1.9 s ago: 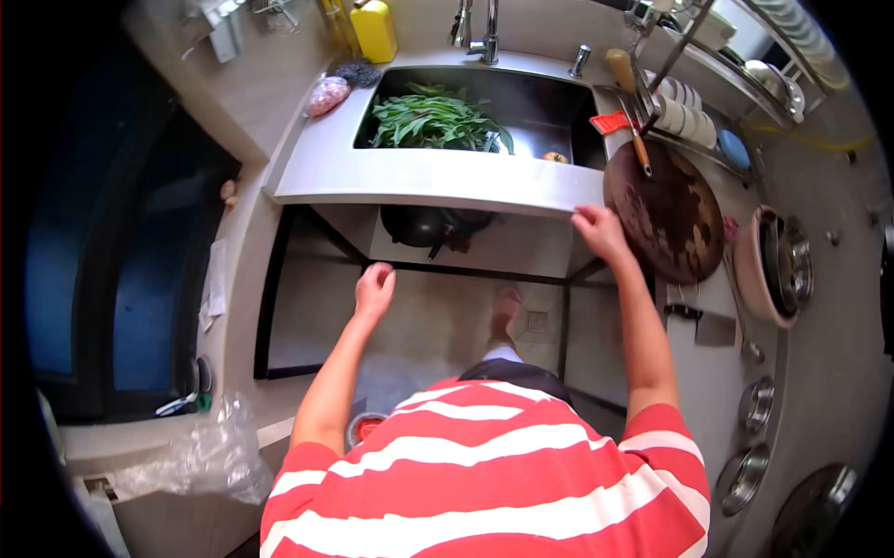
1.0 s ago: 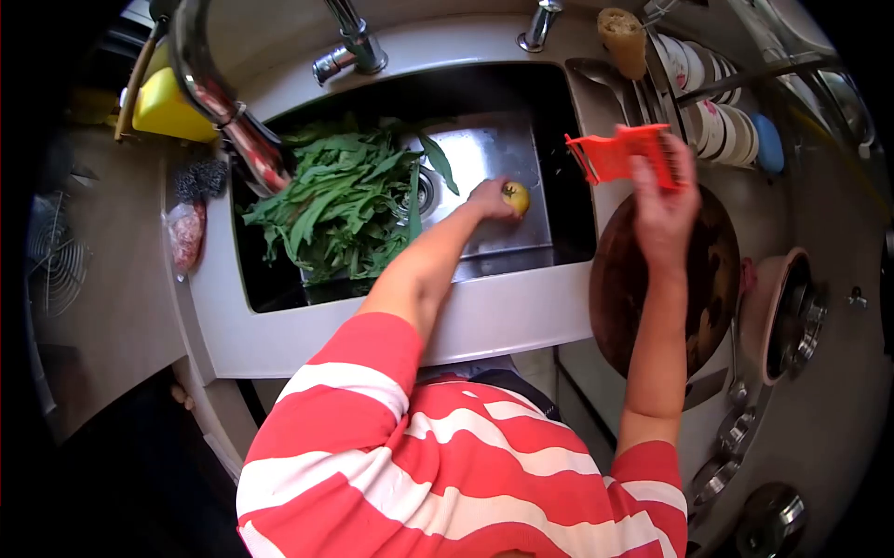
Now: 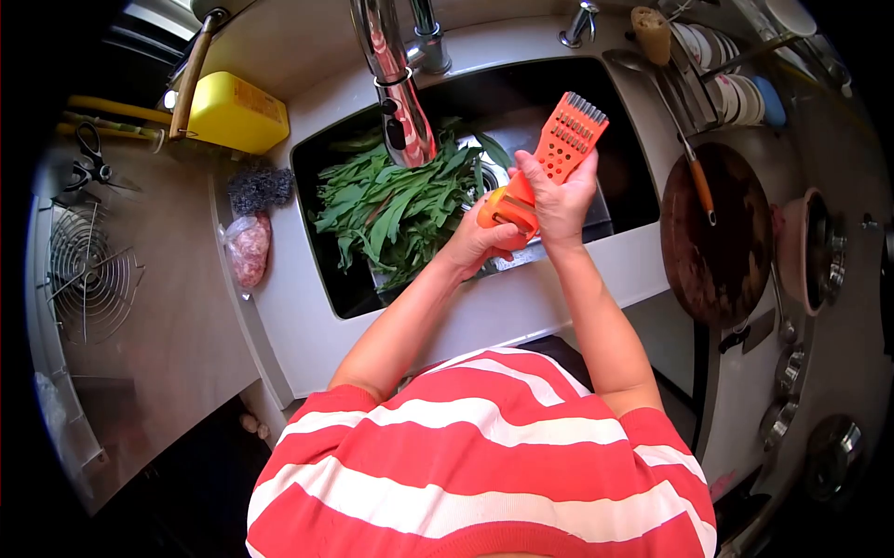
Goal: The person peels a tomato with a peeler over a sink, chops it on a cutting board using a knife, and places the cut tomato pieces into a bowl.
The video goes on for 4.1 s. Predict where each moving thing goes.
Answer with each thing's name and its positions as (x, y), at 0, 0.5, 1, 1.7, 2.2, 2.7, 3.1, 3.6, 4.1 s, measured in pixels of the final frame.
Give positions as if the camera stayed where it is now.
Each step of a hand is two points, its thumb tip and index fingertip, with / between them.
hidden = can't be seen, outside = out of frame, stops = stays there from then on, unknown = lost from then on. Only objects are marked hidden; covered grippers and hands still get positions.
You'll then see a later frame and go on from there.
tomato: (497, 219) (503, 200) (502, 213) (507, 213) (514, 211) (513, 214) (510, 209) (506, 193) (501, 185)
orange peeler-grater: (546, 165) (549, 159) (585, 141) (595, 153) (581, 165) (588, 167) (573, 167) (575, 162) (560, 158)
left hand: (517, 233)/(517, 195) (532, 211)/(526, 189) (513, 232)/(503, 199) (515, 245)/(509, 200) (530, 246)/(517, 188) (525, 251)/(518, 188) (515, 233)/(519, 191) (513, 200)/(512, 172) (520, 197)/(512, 163)
right hand: (526, 150)/(559, 134) (542, 135)/(564, 133) (569, 129)/(602, 128) (584, 145)/(611, 143) (569, 151)/(596, 151) (575, 147)/(597, 150) (568, 150)/(577, 155) (572, 138)/(587, 149) (551, 136)/(565, 142)

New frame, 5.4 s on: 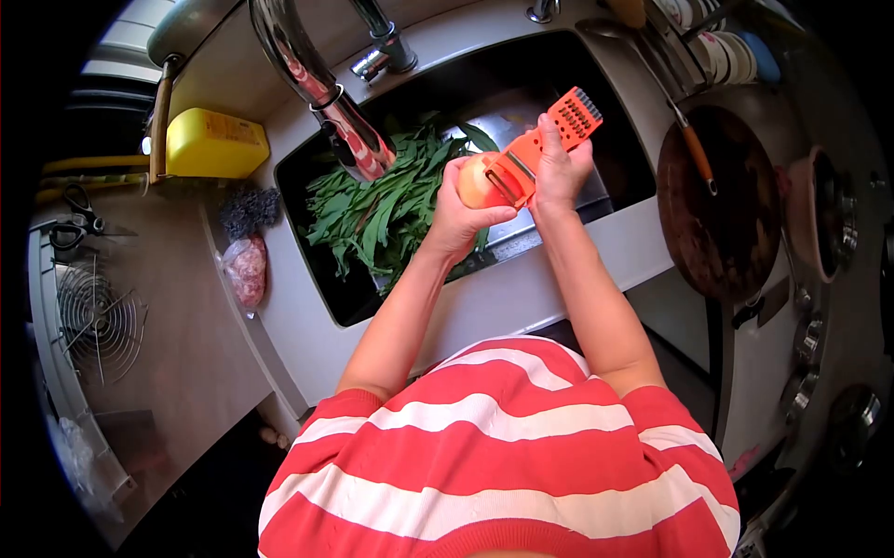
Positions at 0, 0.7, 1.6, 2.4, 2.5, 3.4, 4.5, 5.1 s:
tomato: (482, 183) (485, 190) (495, 210) (492, 209) (493, 207) (484, 204) (489, 214) (505, 207)
orange peeler-grater: (542, 146) (542, 148) (570, 149) (577, 138) (564, 135) (527, 173) (525, 164) (539, 164)
left hand: (515, 213)/(482, 158) (516, 220)/(499, 164) (488, 221)/(501, 178) (498, 228)/(497, 184) (503, 223)/(498, 182) (504, 225)/(495, 184) (491, 225)/(507, 184) (487, 195)/(498, 180)
right hand: (541, 116)/(556, 118) (538, 118)/(556, 120) (558, 133)/(586, 131) (564, 119)/(587, 122) (555, 110)/(573, 112) (530, 143)/(530, 147) (520, 132)/(534, 133) (548, 132)/(538, 135)

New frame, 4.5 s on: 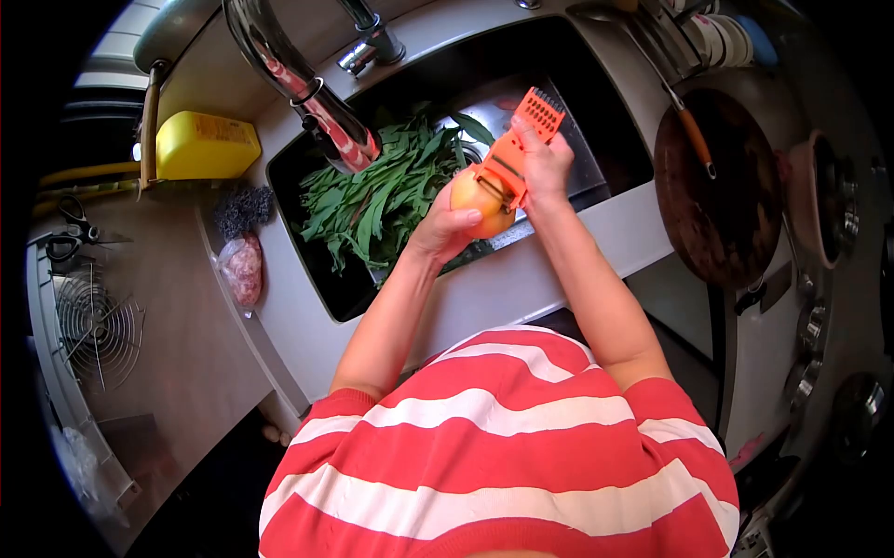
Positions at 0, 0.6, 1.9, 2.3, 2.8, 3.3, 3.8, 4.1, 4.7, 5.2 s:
tomato: (481, 202) (497, 194) (455, 100) (491, 144) (497, 159) (495, 186) (501, 196) (499, 188) (489, 187) (485, 193)
orange peeler-grater: (517, 151) (531, 150) (604, 135) (600, 151) (567, 125) (538, 126) (586, 118) (528, 130) (519, 131) (524, 137)
left hand: (482, 214)/(498, 171) (478, 183)/(490, 168) (463, 166)/(441, 150) (496, 160)/(488, 130) (472, 133)/(497, 137) (517, 216)/(506, 163) (509, 230)/(507, 170) (521, 216)/(506, 167) (512, 218)/(498, 168) (497, 212)/(493, 159)
right hand: (511, 119)/(525, 119) (540, 118)/(529, 121) (598, 111)/(615, 113) (588, 141)/(601, 135) (561, 108)/(567, 106) (519, 116)/(542, 100) (565, 109)/(593, 104) (507, 121)/(530, 107) (510, 111)/(527, 103) (511, 122)/(523, 115)

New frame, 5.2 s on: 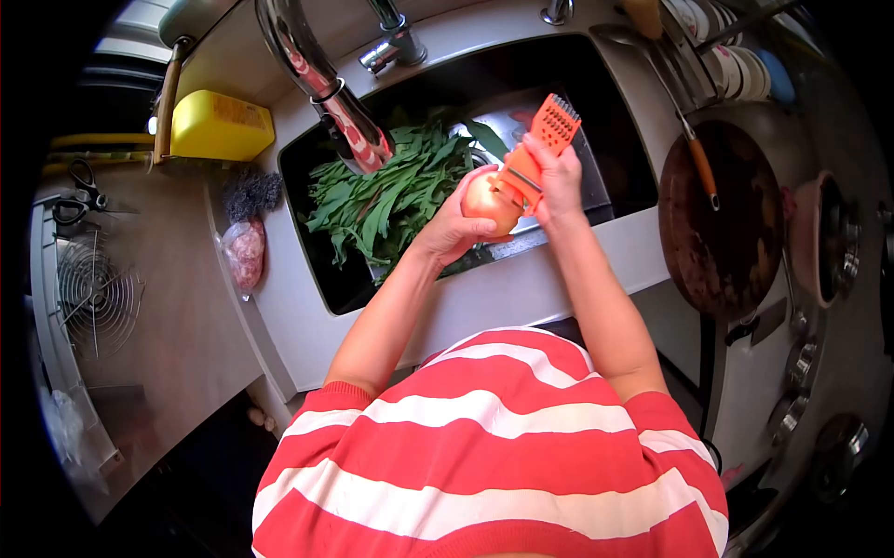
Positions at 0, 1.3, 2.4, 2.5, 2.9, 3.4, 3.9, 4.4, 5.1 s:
tomato: (492, 205) (492, 202) (496, 202) (500, 201) (511, 199) (499, 204) (510, 197) (518, 204) (504, 201)
orange peeler-grater: (535, 153) (582, 147) (532, 146) (540, 140) (545, 160) (526, 147) (560, 145) (556, 145) (539, 153)
left hand: (500, 225)/(502, 172) (487, 229)/(507, 172) (520, 229)/(513, 182) (517, 234)/(516, 186) (526, 213)/(515, 169) (519, 228)/(517, 187) (526, 224)/(503, 179) (529, 228)/(520, 189) (526, 227)/(510, 185)
right hand: (524, 138)/(536, 131) (571, 136)/(592, 136) (511, 135)/(535, 126) (524, 127)/(545, 124) (553, 138)/(542, 139) (510, 137)/(529, 126) (544, 129)/(558, 123) (545, 126)/(558, 125) (530, 137)/(543, 131)

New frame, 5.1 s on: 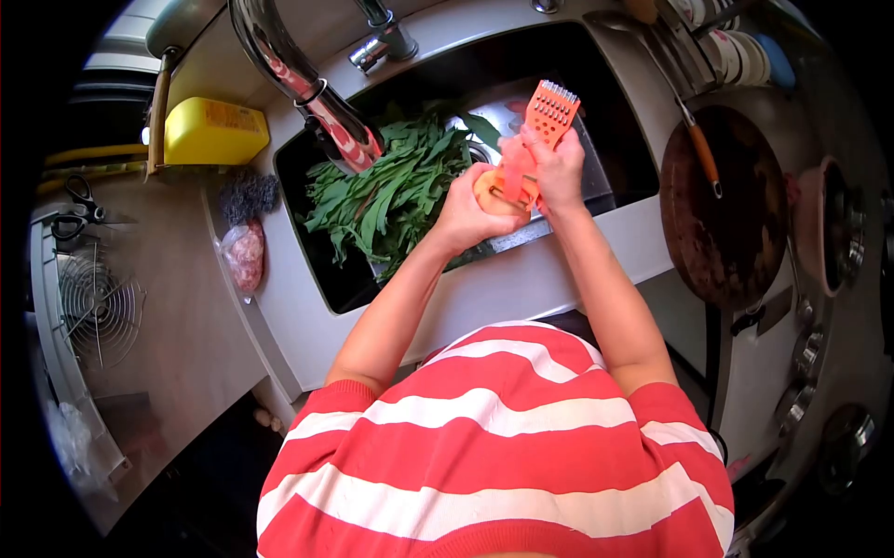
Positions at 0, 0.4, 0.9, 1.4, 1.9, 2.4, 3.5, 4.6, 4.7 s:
tomato: (499, 194) (496, 197) (498, 211) (497, 209) (443, 191) (398, 204) hidden (450, 203) (458, 202)
orange peeler-grater: (534, 144) (568, 135) (572, 131) (578, 118) (542, 120) (382, 103) (536, 182) stops
metal spatula with wooden handle: (680, 103) (680, 103) (680, 103) (680, 103) (680, 103) (680, 103) (680, 103) (669, 85) (669, 86)
left hand: (523, 220)/(506, 178) (511, 226)/(504, 167) (510, 237)/(512, 188) (511, 234)/(503, 181) (414, 177)/(456, 163) (366, 193)/(400, 181) (381, 181)/(404, 168) (459, 183)/(453, 174) (468, 183)/(461, 174)
right hand: (525, 127)/(538, 121) (569, 116)/(571, 114) (561, 118)/(583, 119) (571, 105)/(590, 106) (532, 120)/(544, 108) (365, 123)/(374, 109) (372, 210)/(376, 205) (694, 163)/(721, 151) (691, 167)/(713, 155)

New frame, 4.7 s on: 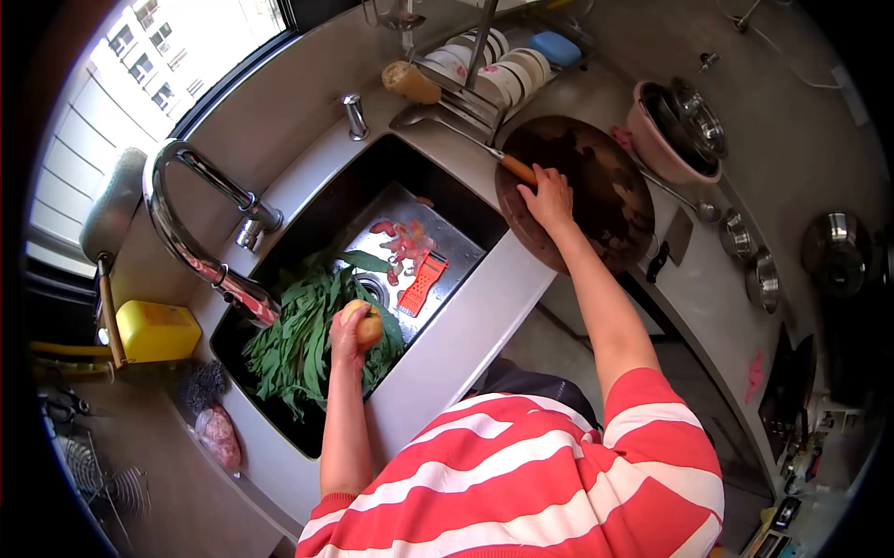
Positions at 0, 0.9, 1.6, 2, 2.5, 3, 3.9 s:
tomato: (363, 325) (396, 236) (574, 186) (567, 185) stops
metal spatula with wooden handle: (475, 139) (692, 282) (715, 275) stops
cleaver with black handle: (673, 243) (673, 243) (675, 242) (664, 237) (671, 238) (611, 192) (606, 185)
left hand: (362, 306)/(356, 303) (383, 218)/(389, 219) (579, 181)/(565, 169) (562, 188)/(554, 164) (567, 184)/(569, 175) (569, 202)/(556, 178) (577, 208)/(552, 173)
right hand: (520, 190)/(532, 167) (687, 311)/(695, 302) (655, 251)/(676, 238) (653, 256)/(667, 249) (666, 279)/(683, 260) (647, 242)/(644, 236) (645, 232)/(644, 218)

